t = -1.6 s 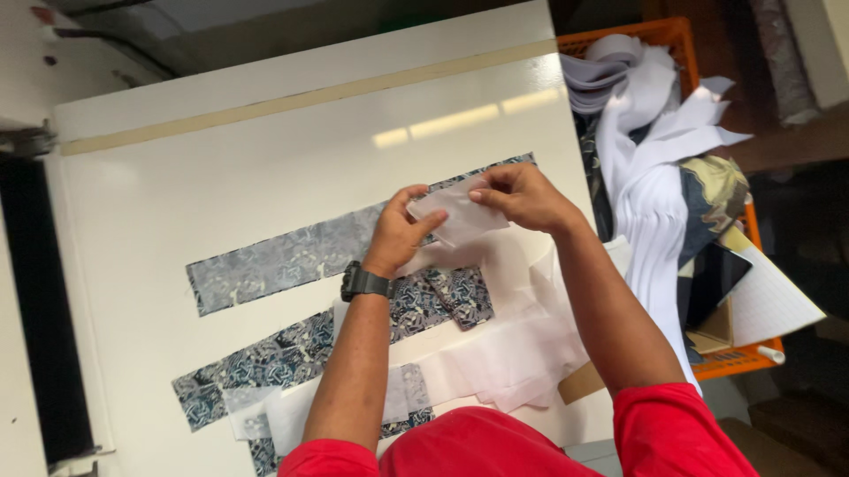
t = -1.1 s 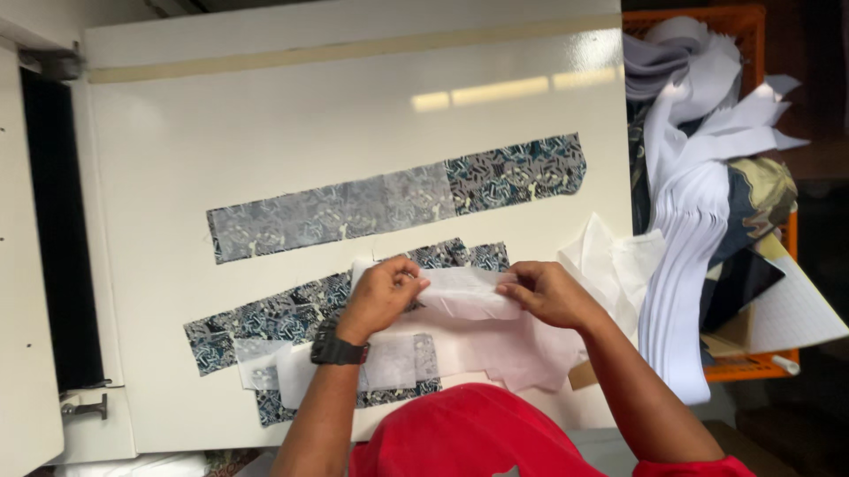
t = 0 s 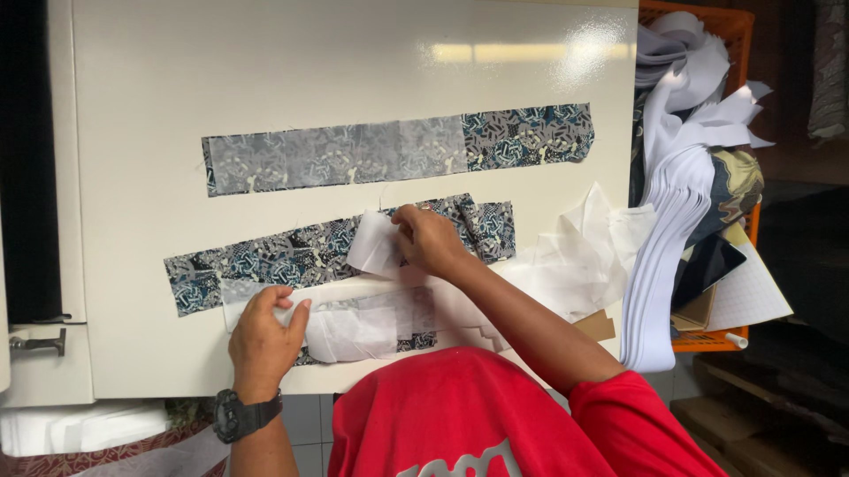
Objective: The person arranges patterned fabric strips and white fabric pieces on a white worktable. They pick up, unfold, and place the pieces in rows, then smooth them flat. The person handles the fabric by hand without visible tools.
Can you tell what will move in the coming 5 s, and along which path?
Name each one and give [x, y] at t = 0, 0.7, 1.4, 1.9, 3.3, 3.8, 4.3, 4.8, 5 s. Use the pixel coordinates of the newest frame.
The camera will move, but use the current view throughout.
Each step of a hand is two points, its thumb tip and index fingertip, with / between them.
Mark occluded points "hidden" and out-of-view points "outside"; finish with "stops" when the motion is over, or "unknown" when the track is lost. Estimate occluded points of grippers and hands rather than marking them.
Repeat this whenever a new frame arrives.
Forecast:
patterned fabric strip: [398, 151] [398, 151] [394, 152] [380, 154] stops
small white fabric scrap: [375, 244] [392, 316] [396, 322] [396, 322] hidden hidden hidden hidden hidden
long white fabric strip: [338, 155] [338, 155] [338, 157] [337, 153] [382, 310] [362, 340] stops
long white fabric strip: [471, 307] [471, 307] [471, 307] [471, 307] [452, 304] [462, 316] [416, 261] [361, 166] [364, 165]
left hand: [313, 306]/[292, 291] [383, 329]/[370, 297] [383, 304]/[362, 278] [419, 281]/[406, 261] [393, 357]/[347, 282] [424, 381]/[425, 360] [299, 307]/[295, 300] [227, 173]/[220, 170] [234, 172]/[231, 166]
right hand: [397, 237]/[398, 226] [496, 178]/[505, 179] [449, 153]/[460, 156] [450, 149]/[457, 149] [490, 315]/[493, 297] [550, 365]/[535, 341] [593, 262]/[581, 261] [478, 154]/[484, 162] [471, 143]/[479, 145]

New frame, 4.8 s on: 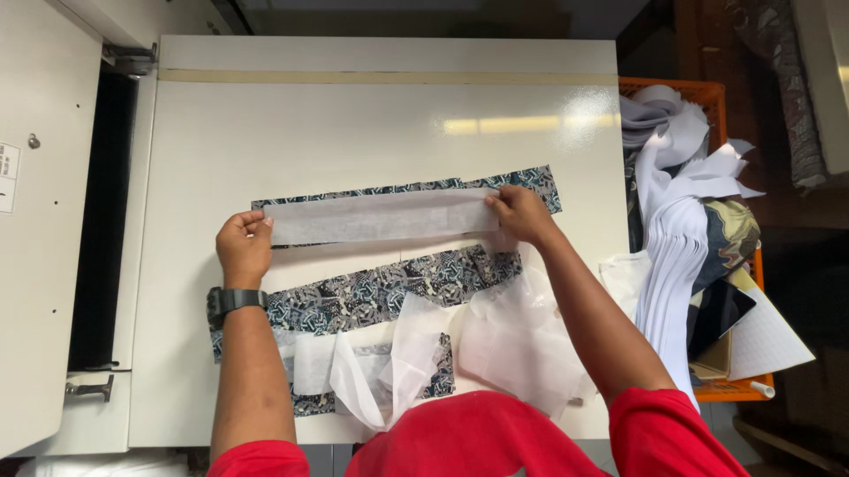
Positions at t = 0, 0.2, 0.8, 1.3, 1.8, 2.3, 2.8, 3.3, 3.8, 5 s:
patterned fabric strip: [405, 193] [405, 193] [418, 197] [425, 195] stops
left hand: [269, 220]/[263, 218] [273, 220]/[270, 215] [281, 214]/[276, 210] [283, 221]/[268, 216] [266, 224]/[252, 222] [270, 220]/[260, 229] [279, 225]/[264, 229] [273, 225]/[266, 236] stops
right hand: [489, 200]/[494, 207] [481, 191]/[489, 193] [514, 175]/[527, 178] [470, 195]/[494, 189] [470, 194]/[495, 190] [472, 190]/[493, 190] [475, 192]/[495, 190] [476, 191]/[494, 189] [466, 190]/[483, 193] [485, 192]/[491, 169]

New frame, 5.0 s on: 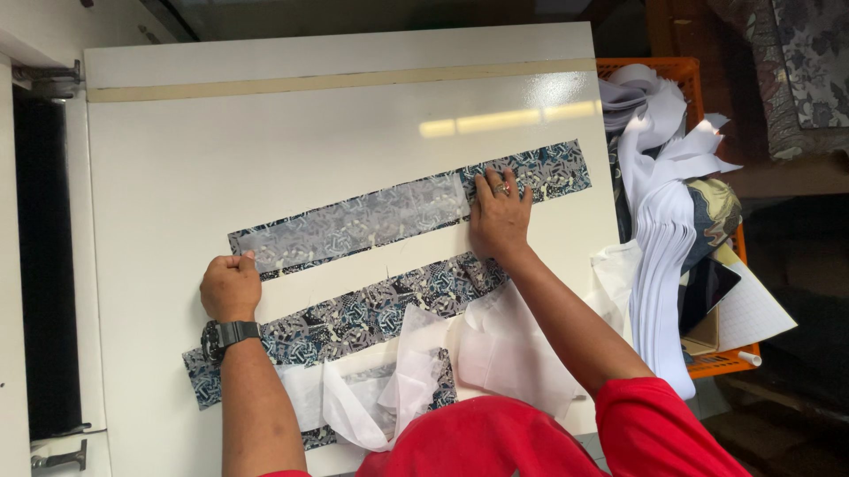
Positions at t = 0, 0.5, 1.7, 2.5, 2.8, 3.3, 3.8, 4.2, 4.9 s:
left hand: [250, 254]/[242, 268] [249, 254]/[243, 268] [248, 254]/[242, 268] [247, 255]/[241, 270] [248, 255]/[242, 270] [250, 254]/[243, 269] [247, 255]/[241, 270] [241, 255]/[233, 270] [269, 259]/[236, 250]
right hand: [473, 199]/[477, 175] [472, 195]/[471, 179] [463, 202]/[470, 199] [478, 196]/[480, 195] [424, 235]/[441, 196] [456, 195]/[472, 186] [479, 176]/[479, 179] [418, 225]/[438, 180] [608, 294]/[628, 268]

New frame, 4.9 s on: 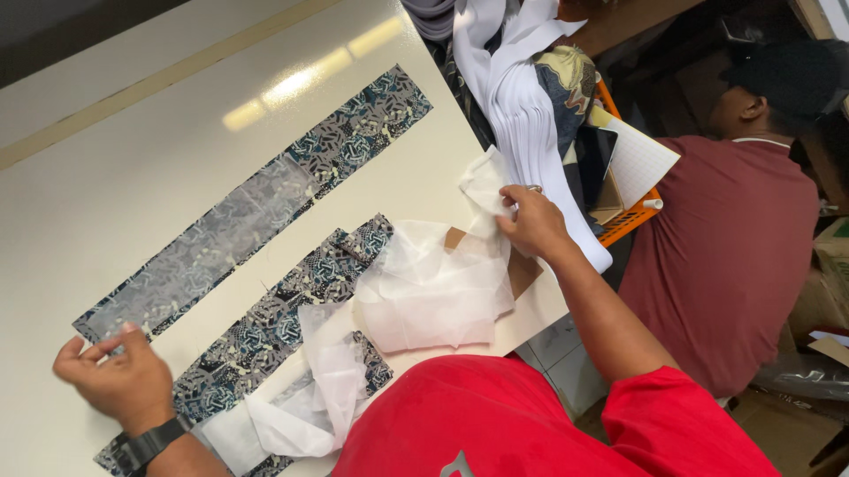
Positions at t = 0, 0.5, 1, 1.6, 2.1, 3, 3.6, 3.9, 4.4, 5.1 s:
long white fabric strip: [488, 192] [468, 234] [512, 165] [522, 182] [394, 227] [307, 159] [315, 152] [313, 155] stops
crumpled white fabric strip: [431, 285] [431, 300] [404, 278] [372, 298] [394, 290] stops
left hand: [131, 336]/[86, 344] [440, 302]/[420, 251] [351, 340]/[352, 330] [288, 410]/[294, 394] [352, 322]/[353, 308] [209, 219]/[208, 223] [220, 218]/[203, 206] [240, 216]/[211, 202] [223, 217]/[198, 209] [233, 219]/[211, 212]
right hand: [491, 220]/[503, 186] [501, 218]/[482, 193] [618, 92]/[598, 61] [527, 183]/[512, 150] [438, 181]/[426, 150] [401, 99]/[404, 103] [397, 87]/[396, 74] [388, 89]/[400, 66] [393, 90]/[397, 85] [397, 88]/[394, 82]

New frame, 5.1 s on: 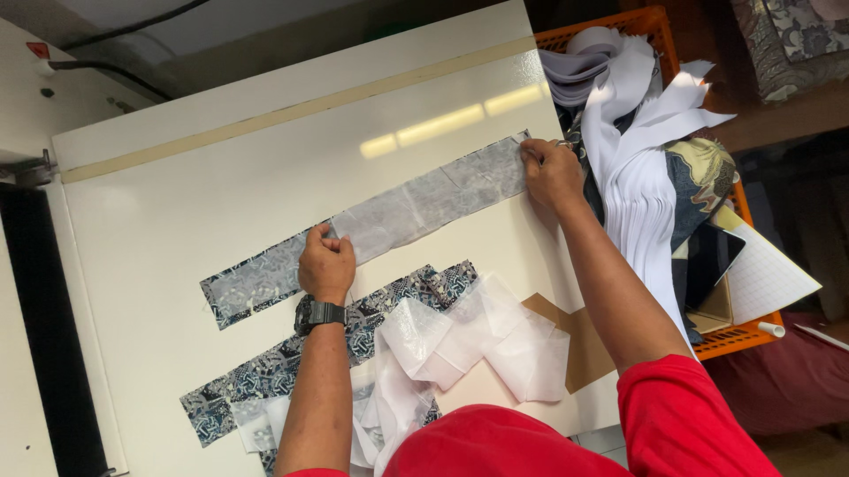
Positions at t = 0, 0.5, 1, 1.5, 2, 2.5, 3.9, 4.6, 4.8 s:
long white fabric strip: [428, 203] [427, 201] [418, 290] [422, 310] [422, 310] [421, 307] [408, 213] [416, 211] [418, 212]
left hand: [345, 239]/[329, 229] [344, 239]/[329, 228] [325, 327]/[314, 305] [363, 283]/[325, 255] [347, 303]/[310, 289] [355, 328]/[337, 322] [312, 255]/[295, 247] [340, 257]/[300, 252] [340, 257]/[301, 252]
right hand: [525, 153]/[523, 147] [525, 152]/[528, 142] [518, 239]/[523, 220] [373, 277]/[377, 223] [434, 237]/[457, 200] [502, 273]/[517, 264] [499, 163]/[505, 156] [511, 161]/[527, 149] [517, 158]/[524, 152]

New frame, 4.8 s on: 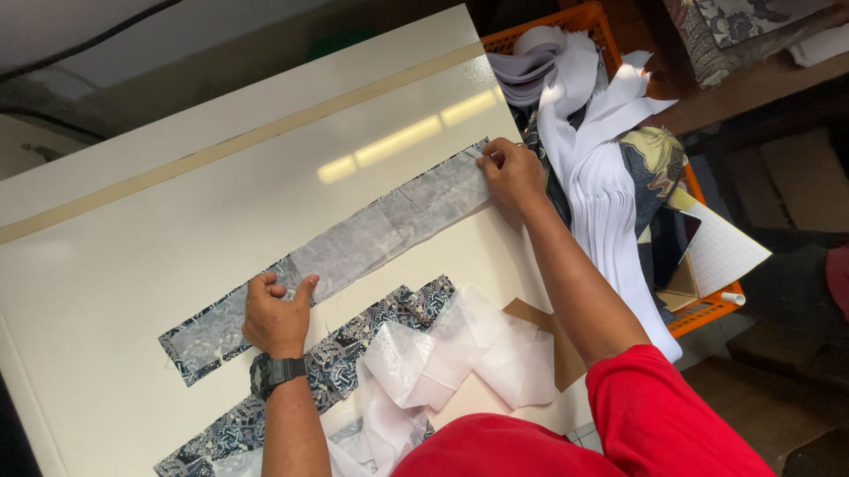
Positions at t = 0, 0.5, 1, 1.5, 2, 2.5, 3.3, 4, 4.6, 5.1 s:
long white fabric strip: [236, 322] [236, 322] [236, 322] [236, 322] [236, 322] [236, 322] [229, 323] [234, 324] outside hidden
left hand: [317, 281]/[275, 281] [318, 280]/[275, 281] [318, 283]/[273, 282] [318, 284]/[271, 283] [314, 282]/[280, 279] [205, 346]/[182, 370] [195, 355]/[175, 369] [189, 361]/[168, 369] [84, 398]/[82, 388] outside
right hand: [481, 161]/[487, 155] [484, 151]/[489, 145] [500, 138]/[502, 140] [439, 211]/[453, 163] [461, 183]/[483, 139] [467, 194]/[482, 160] [466, 193]/[480, 160] [469, 193]/[486, 159] [380, 277]/[387, 240] [305, 364]/[291, 285]

